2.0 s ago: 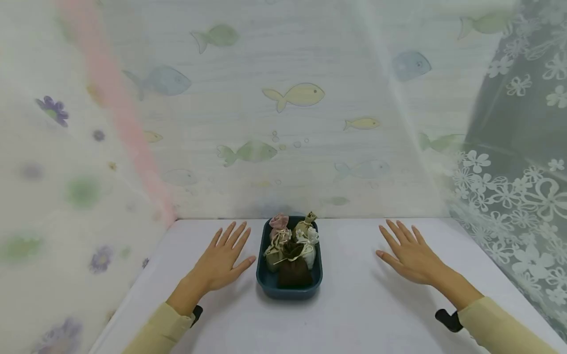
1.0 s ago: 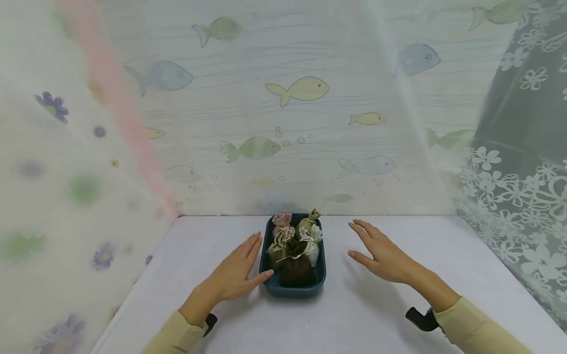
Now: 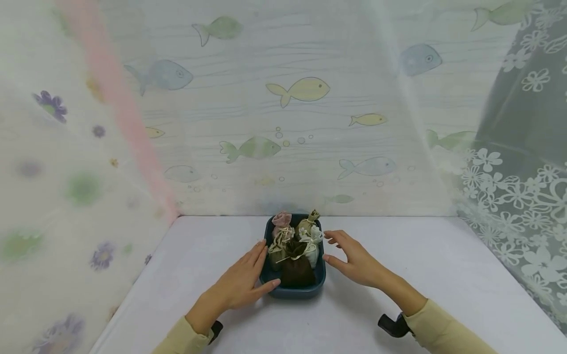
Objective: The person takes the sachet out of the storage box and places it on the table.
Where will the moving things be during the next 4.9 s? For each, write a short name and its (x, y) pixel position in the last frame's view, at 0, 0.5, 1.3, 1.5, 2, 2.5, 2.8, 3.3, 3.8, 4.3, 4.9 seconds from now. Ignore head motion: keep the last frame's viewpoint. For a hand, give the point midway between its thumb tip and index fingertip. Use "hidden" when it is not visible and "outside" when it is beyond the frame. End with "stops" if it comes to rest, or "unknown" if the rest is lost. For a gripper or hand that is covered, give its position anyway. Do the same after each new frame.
dark brown sachet: (297, 268) (297, 268) (296, 269) (297, 270) (295, 273) (299, 271) (308, 260) (329, 247) (349, 234) (369, 226) (383, 225)
right hand: (320, 244) (312, 248) (297, 251) (295, 256) (293, 265) (296, 260) (305, 252) (328, 239) (348, 227) (367, 218) (383, 216)

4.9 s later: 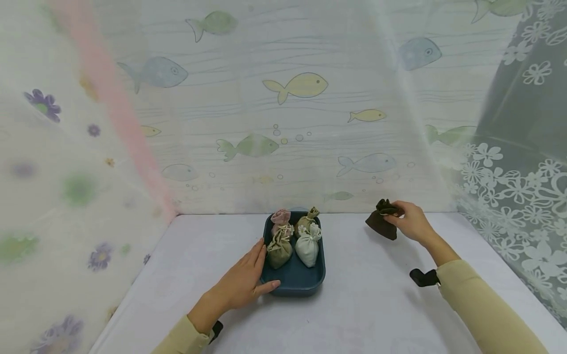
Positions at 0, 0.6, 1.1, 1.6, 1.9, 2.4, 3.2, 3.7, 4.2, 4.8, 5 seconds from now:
dark brown sachet: (383, 222) (387, 227) (390, 224) (396, 223) stops
right hand: (383, 213) (389, 217) (401, 221) (401, 230) (397, 233) (380, 235) (341, 239) (322, 239) (307, 240) stops

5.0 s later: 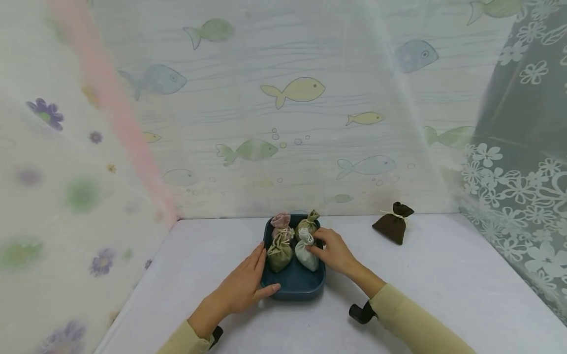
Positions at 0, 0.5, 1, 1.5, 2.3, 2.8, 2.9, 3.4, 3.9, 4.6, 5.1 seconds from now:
white sachet: (307, 252) (308, 244) (314, 238) (327, 235) (356, 233) stops
right hand: (304, 246) (308, 239) (315, 231) (327, 230) (357, 231) (360, 223) (359, 222) (354, 222) (359, 223) (369, 229) (363, 234)

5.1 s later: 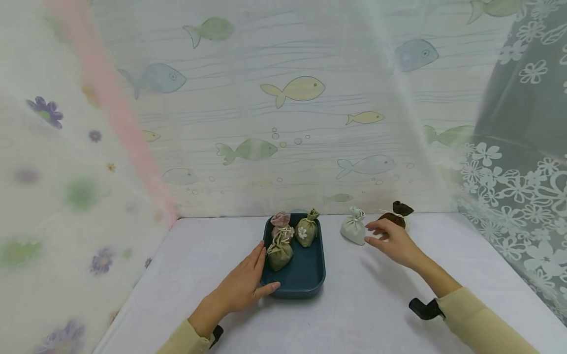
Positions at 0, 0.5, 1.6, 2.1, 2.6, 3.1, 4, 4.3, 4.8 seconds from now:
plain olive sachet: (280, 254) (280, 254) (280, 254) (280, 254) (278, 255) (279, 256) (286, 252) (297, 248) (319, 243)
right hand: (363, 233) (349, 237) (306, 242) (287, 241) (279, 243) (279, 247) (288, 244) (298, 237) (323, 233)

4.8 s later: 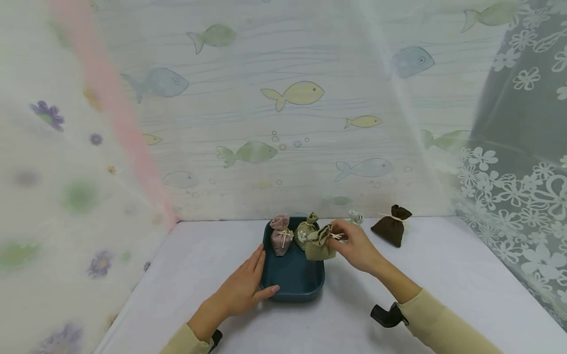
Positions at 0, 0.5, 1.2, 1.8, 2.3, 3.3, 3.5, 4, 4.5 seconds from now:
plain olive sachet: (319, 246) (346, 248) (379, 250) (395, 252) stops
right hand: (323, 236) (348, 239) (382, 241) (397, 242) (400, 245) (409, 246) (400, 245) (366, 239) (342, 232)

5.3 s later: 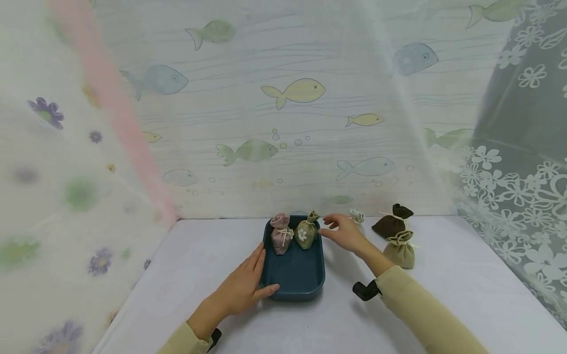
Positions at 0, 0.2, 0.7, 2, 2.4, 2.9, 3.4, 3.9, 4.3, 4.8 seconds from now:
olive sachet with white flower: (306, 233) (306, 233) (304, 234) (300, 236) (301, 233) (311, 229) (331, 233) (349, 243) (352, 254) (352, 254)
right hand: (318, 224) (316, 223) (306, 223) (299, 231) (299, 226) (308, 217) (328, 222) (348, 234) (349, 242) (354, 243)

